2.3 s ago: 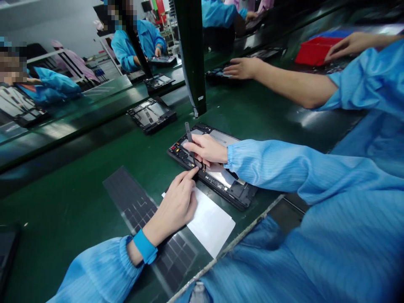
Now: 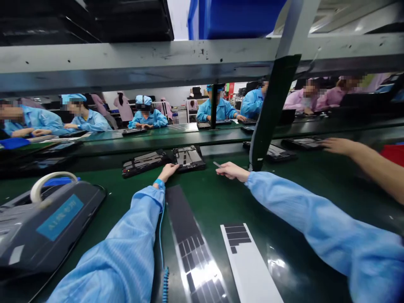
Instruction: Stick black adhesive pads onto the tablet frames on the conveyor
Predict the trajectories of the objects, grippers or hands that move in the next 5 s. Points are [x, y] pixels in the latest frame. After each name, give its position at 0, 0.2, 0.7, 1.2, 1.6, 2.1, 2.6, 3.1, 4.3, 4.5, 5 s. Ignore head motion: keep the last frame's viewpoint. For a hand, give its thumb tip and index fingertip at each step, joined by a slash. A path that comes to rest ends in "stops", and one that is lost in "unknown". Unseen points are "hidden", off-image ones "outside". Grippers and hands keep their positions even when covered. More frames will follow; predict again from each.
black tweezers: [218, 166] [225, 166] [247, 165] [350, 236] [249, 219] [239, 223] [235, 218] [276, 214] [274, 222] [275, 230] [217, 266]
black tablet frame: [188, 158] [186, 158] [223, 174] [279, 229] [272, 226] stops
left hand: [177, 162]/[175, 162] [179, 164]/[177, 165] [209, 176]/[199, 184] [223, 246]/[228, 238] [222, 236]/[228, 236] [220, 236]/[225, 235] [220, 235]/[224, 233] [241, 236]/[241, 235] [236, 239]/[239, 238] [236, 241]/[243, 244] [203, 261]/[196, 248]
right hand: [215, 169]/[218, 173] [199, 159]/[200, 160] [240, 162]/[251, 170] [330, 237]/[346, 245] [235, 228]/[236, 230] [228, 233]/[229, 231] [225, 228]/[234, 229] [255, 213]/[268, 221] [253, 221]/[264, 228] [257, 226]/[265, 234] [205, 289]/[210, 289]

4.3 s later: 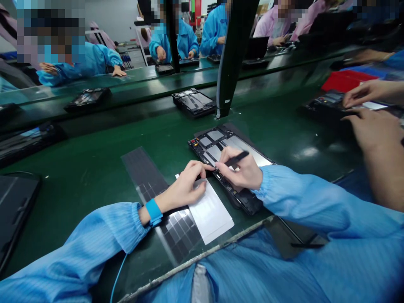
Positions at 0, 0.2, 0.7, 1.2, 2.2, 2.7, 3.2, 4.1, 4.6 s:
black tweezers: [234, 161] [234, 168] [181, 213] [191, 217] [209, 141] [211, 139] [213, 136] [239, 117] [254, 126]
black tablet frame: [232, 165] [232, 165] [232, 165] [232, 165] [232, 165] [232, 165] [232, 165] [241, 168] [244, 159]
left hand: [201, 183]/[203, 182] [201, 185]/[207, 186] [172, 209]/[165, 201] [178, 230]/[170, 203] [204, 182]/[202, 182] [207, 186]/[205, 191] [205, 186]/[208, 190] [212, 164]/[199, 181] [228, 138]/[214, 142]
right hand: [216, 165]/[225, 168] [218, 168]/[225, 173] [170, 234]/[175, 232] [176, 236]/[182, 233] [203, 146]/[207, 152] [204, 144]/[211, 151] [205, 141]/[208, 146] [227, 122]/[238, 131] [245, 115]/[252, 127]

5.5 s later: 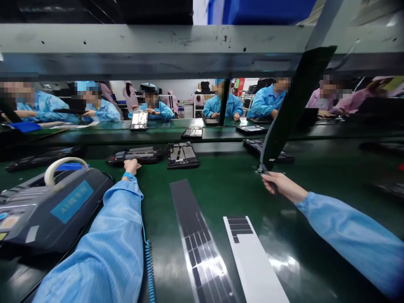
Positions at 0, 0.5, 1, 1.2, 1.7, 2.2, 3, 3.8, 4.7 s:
black tweezers: [268, 178] [296, 194] [338, 217] [361, 230] [252, 232] [252, 232] [256, 222] [254, 226] [279, 208]
black tablet frame: [182, 155] [180, 155] [235, 190] [282, 219] [277, 220] stops
left hand: [141, 154]/[139, 156] [171, 159]/[169, 162] [234, 209]/[223, 212] [232, 247]/[226, 239] [229, 233]/[230, 232] [231, 236]/[231, 233] [229, 235]/[231, 232] [231, 235]/[231, 231] [241, 224]/[249, 219]
right hand: [258, 175]/[265, 182] [192, 153]/[193, 156] unknown

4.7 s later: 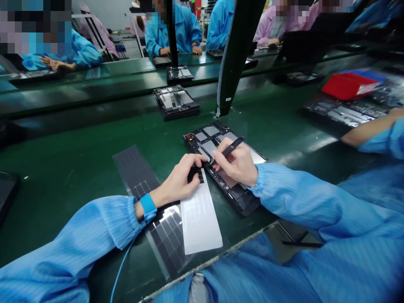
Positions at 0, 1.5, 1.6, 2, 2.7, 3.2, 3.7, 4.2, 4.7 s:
black tweezers: [228, 151] [157, 190] [158, 189] [205, 123] [207, 140] [203, 138] [203, 136] stops
left hand: [195, 176]/[201, 170] [153, 210]/[155, 195] unknown
right hand: [213, 153]/[220, 161] [147, 201]/[152, 200] [146, 202]/[151, 201] [185, 136]/[195, 141] [199, 139]/[207, 148] [196, 140]/[204, 147] [197, 138]/[204, 145] [200, 135]/[206, 141] [201, 132]/[206, 139]

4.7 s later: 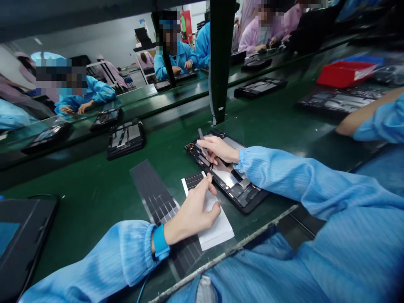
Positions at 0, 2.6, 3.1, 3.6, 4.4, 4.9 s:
black tweezers: [203, 144] [225, 134] [222, 122] [263, 148] [200, 177] [209, 161]
black tablet frame: [126, 139] hidden [159, 116] [245, 168] [230, 172] [230, 172]
right hand: [198, 141]/[204, 147] [219, 138]/[223, 143] [217, 110]/[211, 130] [253, 149]/[256, 156] [193, 191]/[194, 188] [197, 172]/[206, 171]

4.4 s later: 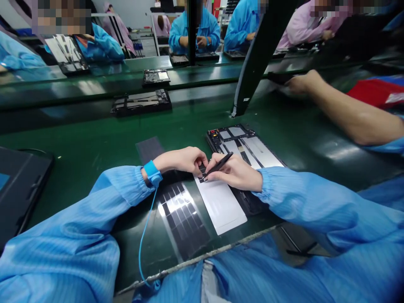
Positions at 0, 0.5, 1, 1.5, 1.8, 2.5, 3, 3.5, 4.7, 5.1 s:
black tweezers: [218, 166] [234, 151] [252, 148] [252, 155] [242, 145] [179, 166] [179, 161] [229, 137] [228, 133] [228, 133]
left hand: [202, 177]/[205, 171] [204, 176]/[205, 169] [215, 165]/[221, 162] [213, 169]/[222, 173] [191, 161]/[194, 161] [170, 184]/[170, 173] [168, 183]/[167, 172] [213, 166]/[209, 165] [216, 180]/[217, 180] [216, 178]/[218, 180]
right hand: [208, 178]/[209, 176] [217, 160]/[226, 161] [233, 149]/[242, 156] [235, 155]/[243, 162] [217, 163]/[224, 161] [168, 177]/[173, 175] [165, 166]/[173, 165] [222, 141]/[226, 146] [218, 138]/[224, 142] [219, 137]/[225, 141]

